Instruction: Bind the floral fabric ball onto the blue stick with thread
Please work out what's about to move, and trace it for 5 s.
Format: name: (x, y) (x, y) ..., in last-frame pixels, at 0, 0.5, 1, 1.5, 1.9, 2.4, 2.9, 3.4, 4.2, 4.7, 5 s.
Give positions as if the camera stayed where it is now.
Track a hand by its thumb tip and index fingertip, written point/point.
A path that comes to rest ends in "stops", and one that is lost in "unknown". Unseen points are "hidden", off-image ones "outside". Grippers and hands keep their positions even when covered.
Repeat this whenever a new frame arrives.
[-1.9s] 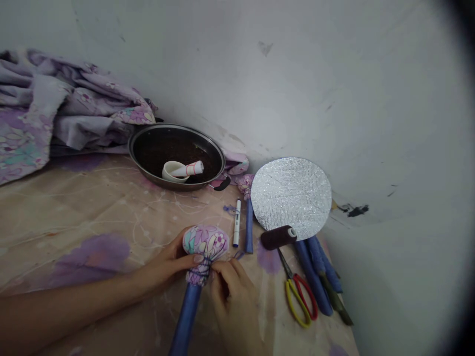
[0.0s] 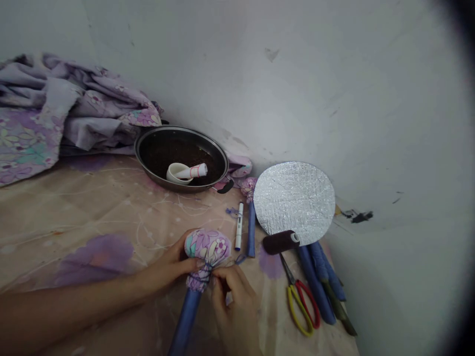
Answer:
right hand: (221, 281)/(207, 285) (220, 275)/(209, 282) stops

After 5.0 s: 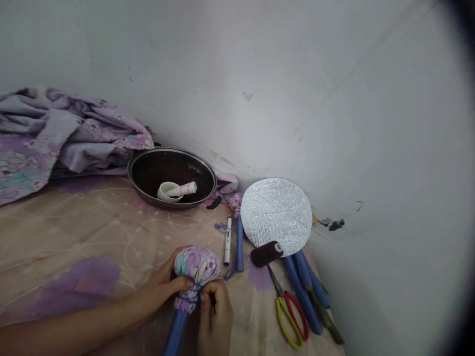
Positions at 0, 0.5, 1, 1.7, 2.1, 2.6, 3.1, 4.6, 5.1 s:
left hand: (188, 283)/(197, 253) (187, 284)/(196, 254) (188, 282)/(195, 253) (195, 280)/(198, 252) (194, 280)/(197, 251) (193, 274)/(198, 252) (195, 270)/(198, 252) (194, 276)/(198, 253) (194, 278)/(196, 253)
right hand: (210, 290)/(196, 303) (208, 292)/(195, 303) (209, 296)/(200, 298) (211, 288)/(193, 279) (210, 294)/(197, 301) (210, 294)/(198, 302) (214, 288)/(201, 301) (203, 285)/(193, 288) (213, 281)/(194, 284)

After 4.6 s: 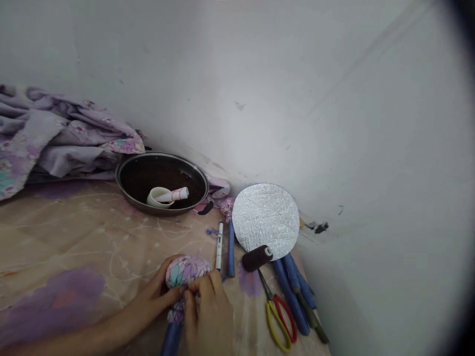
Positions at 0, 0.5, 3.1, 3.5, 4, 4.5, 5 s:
thin dark thread strand: (186, 288) (191, 286) (219, 289) (200, 296) (196, 297) stops
left hand: (185, 284)/(189, 260) (185, 285)/(187, 260) (182, 292)/(195, 265) (178, 294)/(190, 264) (181, 294)/(193, 273) (185, 294)/(195, 273) (178, 298)/(190, 267)
right hand: (194, 293)/(183, 296) (205, 288)/(185, 292) (253, 275)/(248, 290) (211, 309)/(197, 310) (208, 310)/(190, 310) stops

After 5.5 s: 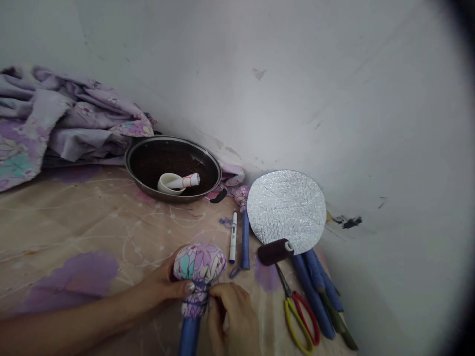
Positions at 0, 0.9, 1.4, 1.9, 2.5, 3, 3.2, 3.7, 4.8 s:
thin dark thread strand: (207, 289) (207, 291) hidden hidden (200, 293) (200, 295) (201, 295) (203, 294) hidden
left hand: (189, 287)/(201, 250) (193, 292)/(201, 251) (194, 290)/(201, 249) (196, 286)/(199, 249) (188, 290)/(202, 252) (191, 291)/(201, 255) (192, 291)/(195, 274) (196, 289)/(200, 277) (190, 294)/(199, 272)

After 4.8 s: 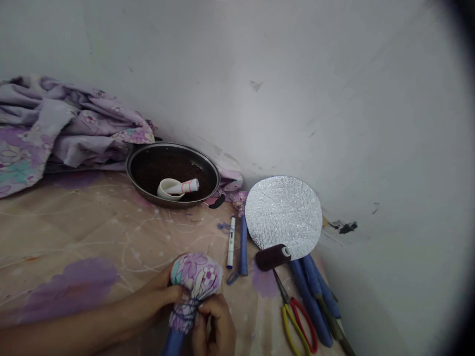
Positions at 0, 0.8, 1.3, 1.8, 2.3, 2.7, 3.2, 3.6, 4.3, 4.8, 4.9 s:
left hand: (188, 301)/(197, 278) (192, 297)/(201, 269) (189, 299)/(199, 272) (194, 298)/(204, 275) (193, 295)/(202, 270) (191, 294)/(201, 260) (191, 297)/(199, 259) (187, 301)/(205, 263) (193, 292)/(198, 254) stops

